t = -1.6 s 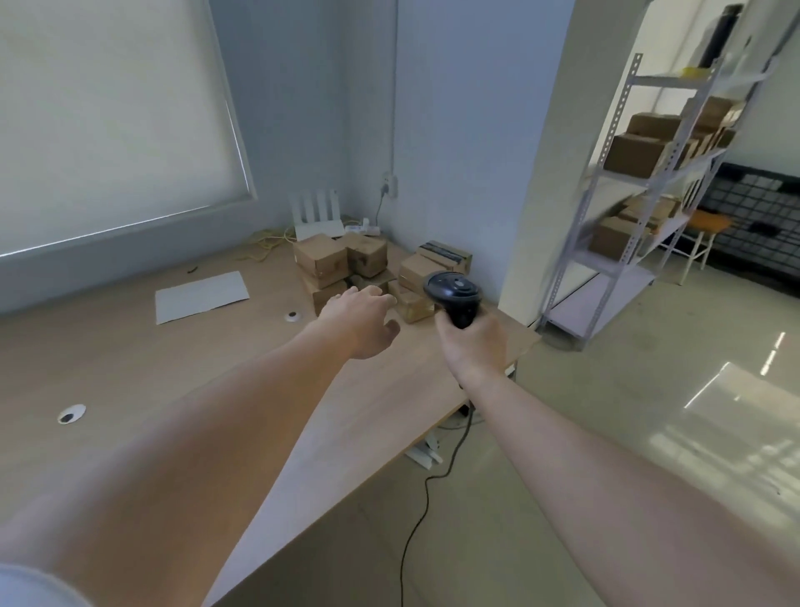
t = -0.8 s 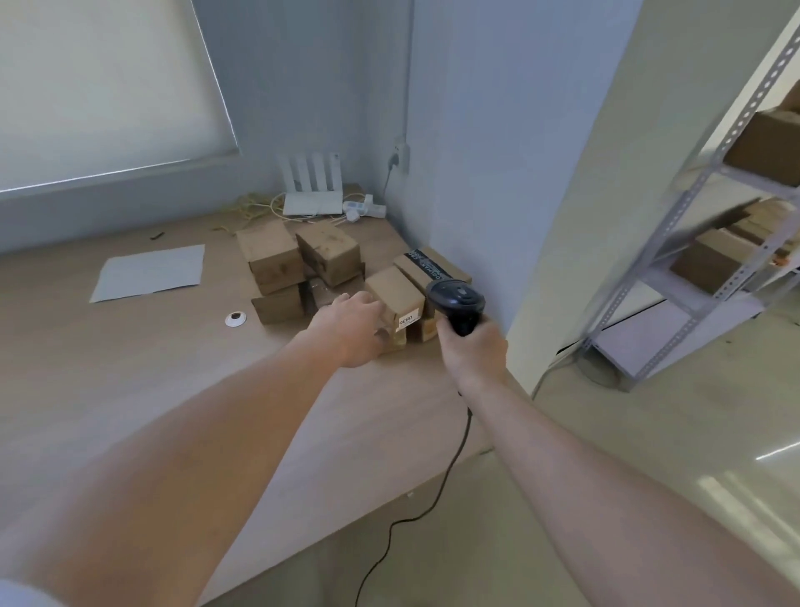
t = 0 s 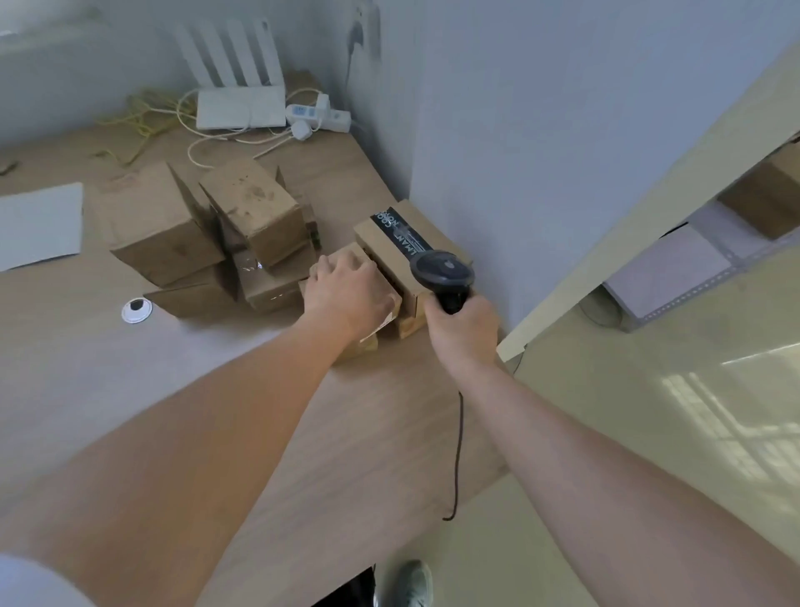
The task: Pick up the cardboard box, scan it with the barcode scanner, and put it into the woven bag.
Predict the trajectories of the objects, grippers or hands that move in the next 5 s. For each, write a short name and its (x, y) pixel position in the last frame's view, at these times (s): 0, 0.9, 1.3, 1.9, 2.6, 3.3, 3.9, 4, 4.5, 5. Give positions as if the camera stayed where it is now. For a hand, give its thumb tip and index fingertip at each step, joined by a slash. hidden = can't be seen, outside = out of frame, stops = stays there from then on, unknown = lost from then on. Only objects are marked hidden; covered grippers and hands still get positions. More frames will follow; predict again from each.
black barcode scanner: (444, 277) (428, 282) (382, 330) (104, 581) outside outside outside outside outside outside
small cardboard box with blue-and-white label: (365, 290) (334, 297) (274, 349) (57, 577) outside outside outside outside outside outside
left hand: (393, 298)/(373, 273) (353, 325)/(351, 267) (307, 386)/(291, 317) outside outside outside outside outside outside outside
right hand: (429, 293)/(438, 307) (417, 299)/(423, 310) (365, 355)/(378, 362) outside outside outside outside outside outside outside

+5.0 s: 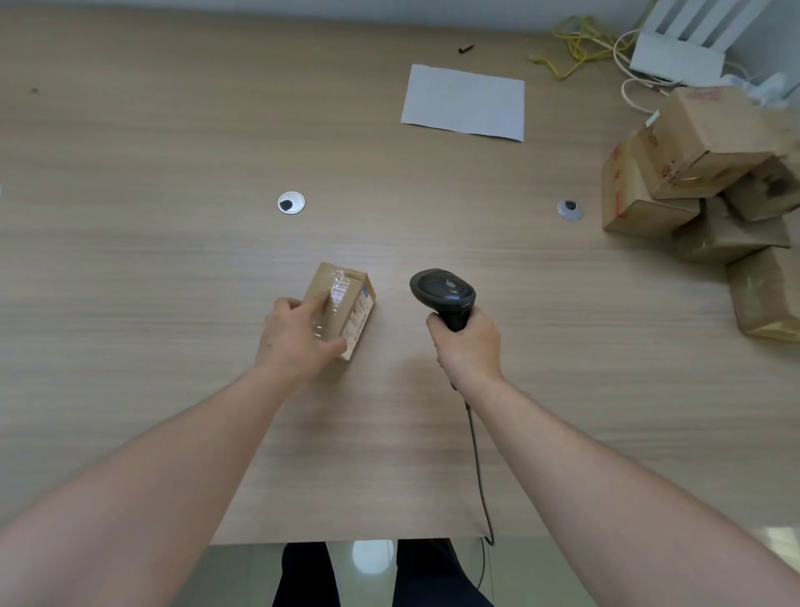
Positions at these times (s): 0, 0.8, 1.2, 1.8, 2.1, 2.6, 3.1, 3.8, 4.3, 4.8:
black barcode scanner: (445, 294) (443, 298) (433, 292) (447, 286) (449, 288) (441, 284) (281, 284) outside hidden hidden
small cardboard box with blue-and-white label: (341, 309) (353, 300) (349, 291) (365, 312) (366, 307) (364, 307) (202, 338) outside hidden hidden
left hand: (343, 339)/(325, 291) (350, 332)/(324, 291) (351, 327)/(334, 292) (352, 341)/(343, 309) (362, 314)/(343, 301) (387, 338)/(365, 291) (249, 363)/(188, 299) outside unknown
right hand: (434, 319)/(443, 330) (434, 324)/(436, 335) (424, 317)/(427, 329) (439, 310)/(443, 323) (442, 314)/(448, 327) (435, 309)/(443, 319) (289, 324)/(302, 337) outside unknown

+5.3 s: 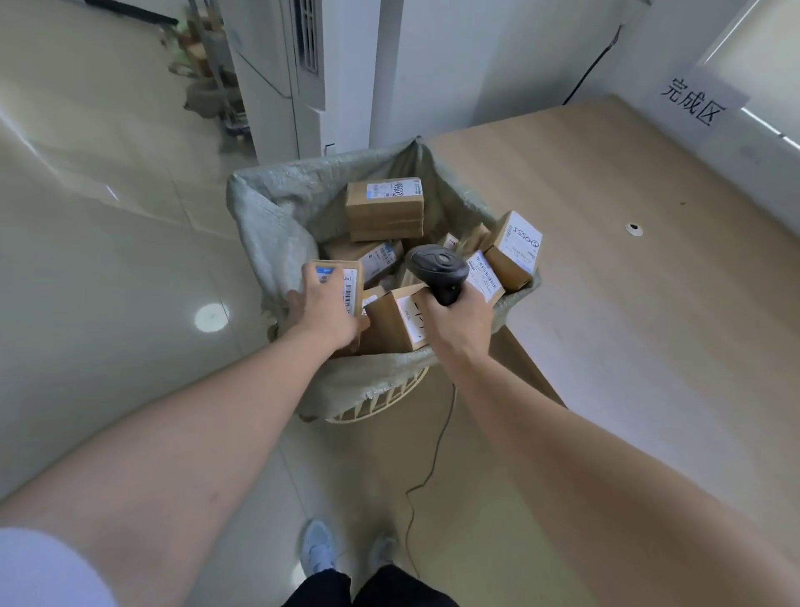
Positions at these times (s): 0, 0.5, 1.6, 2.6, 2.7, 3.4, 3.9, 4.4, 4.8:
black barcode scanner: (439, 269) (450, 285) (746, 411) hidden hidden hidden hidden outside outside
left hand: (369, 324)/(339, 276) (372, 329)/(352, 305) (580, 345)/(561, 301) unknown
right hand: (427, 292)/(429, 299) (438, 301)/(440, 310) (691, 436)/(676, 468) unknown

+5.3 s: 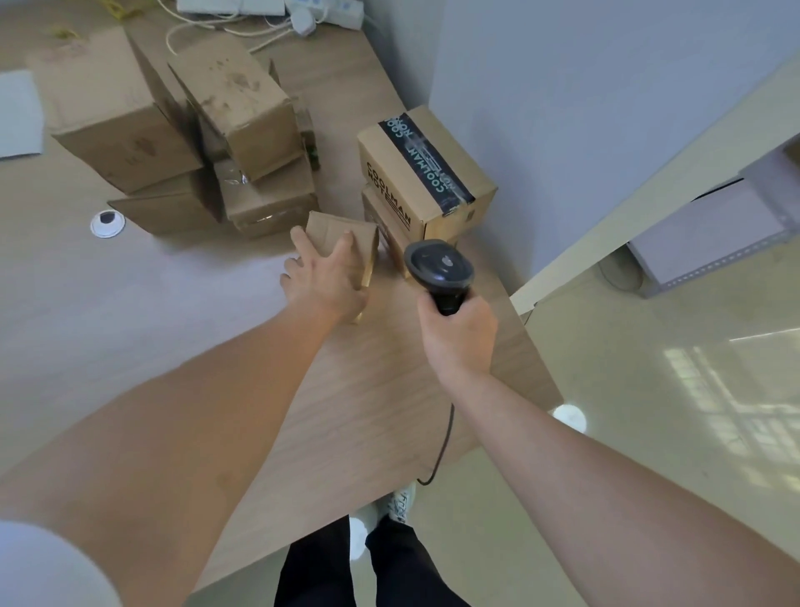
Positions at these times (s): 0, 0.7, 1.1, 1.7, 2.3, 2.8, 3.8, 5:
black barcode scanner: (440, 270) (246, 335) (10, 472) outside outside outside outside outside
small taped cardboard box with white label: (340, 258) (180, 369) (28, 476) outside outside outside outside outside
left hand: (364, 296)/(347, 239) (204, 407)/(167, 371) (26, 533)/outside outside outside outside outside outside
right hand: (424, 288)/(432, 300) (236, 371)/(254, 366) (18, 505)/(36, 506) outside outside outside outside outside

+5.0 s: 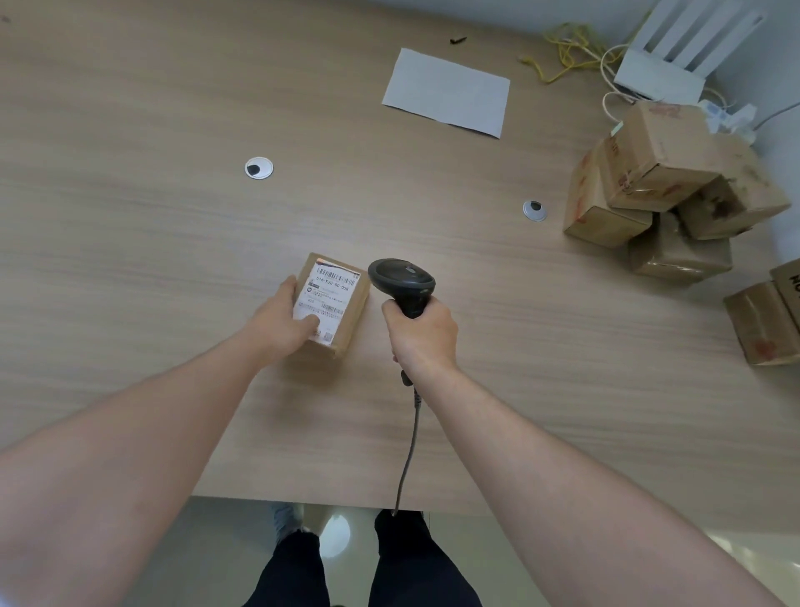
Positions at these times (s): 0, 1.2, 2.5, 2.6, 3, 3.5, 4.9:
black barcode scanner: (404, 283) (70, 320) hidden hidden hidden hidden hidden
small taped cardboard box with white label: (328, 303) outside hidden hidden hidden outside hidden
left hand: (314, 323)/(298, 284) (65, 399)/outside unknown
right hand: (391, 302)/(395, 313) (108, 364)/(129, 383) unknown

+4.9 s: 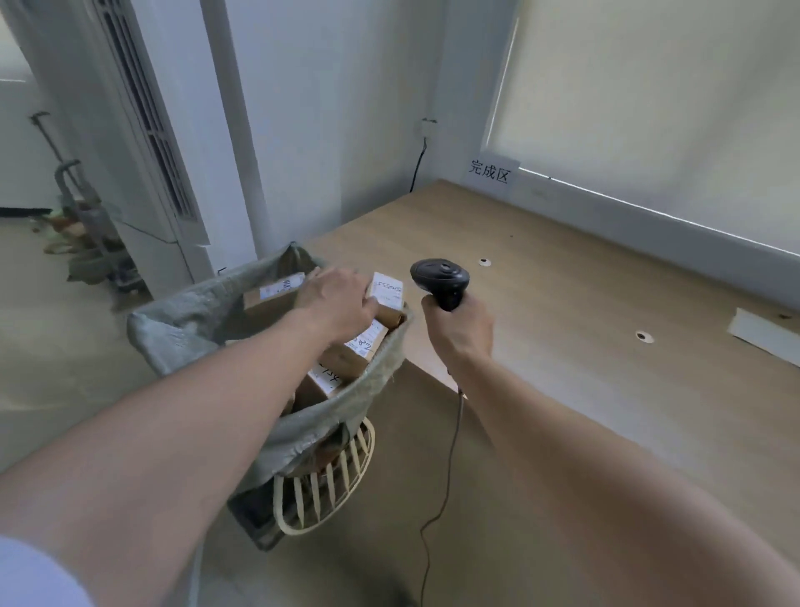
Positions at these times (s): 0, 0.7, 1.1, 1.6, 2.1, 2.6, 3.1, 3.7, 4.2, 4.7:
black barcode scanner: (441, 279) outside outside outside outside outside outside outside outside outside
left hand: (372, 295)/(364, 287) (777, 467)/(747, 419) outside outside outside outside outside outside outside outside
right hand: (433, 300)/(433, 314) outside outside outside outside outside outside outside outside outside

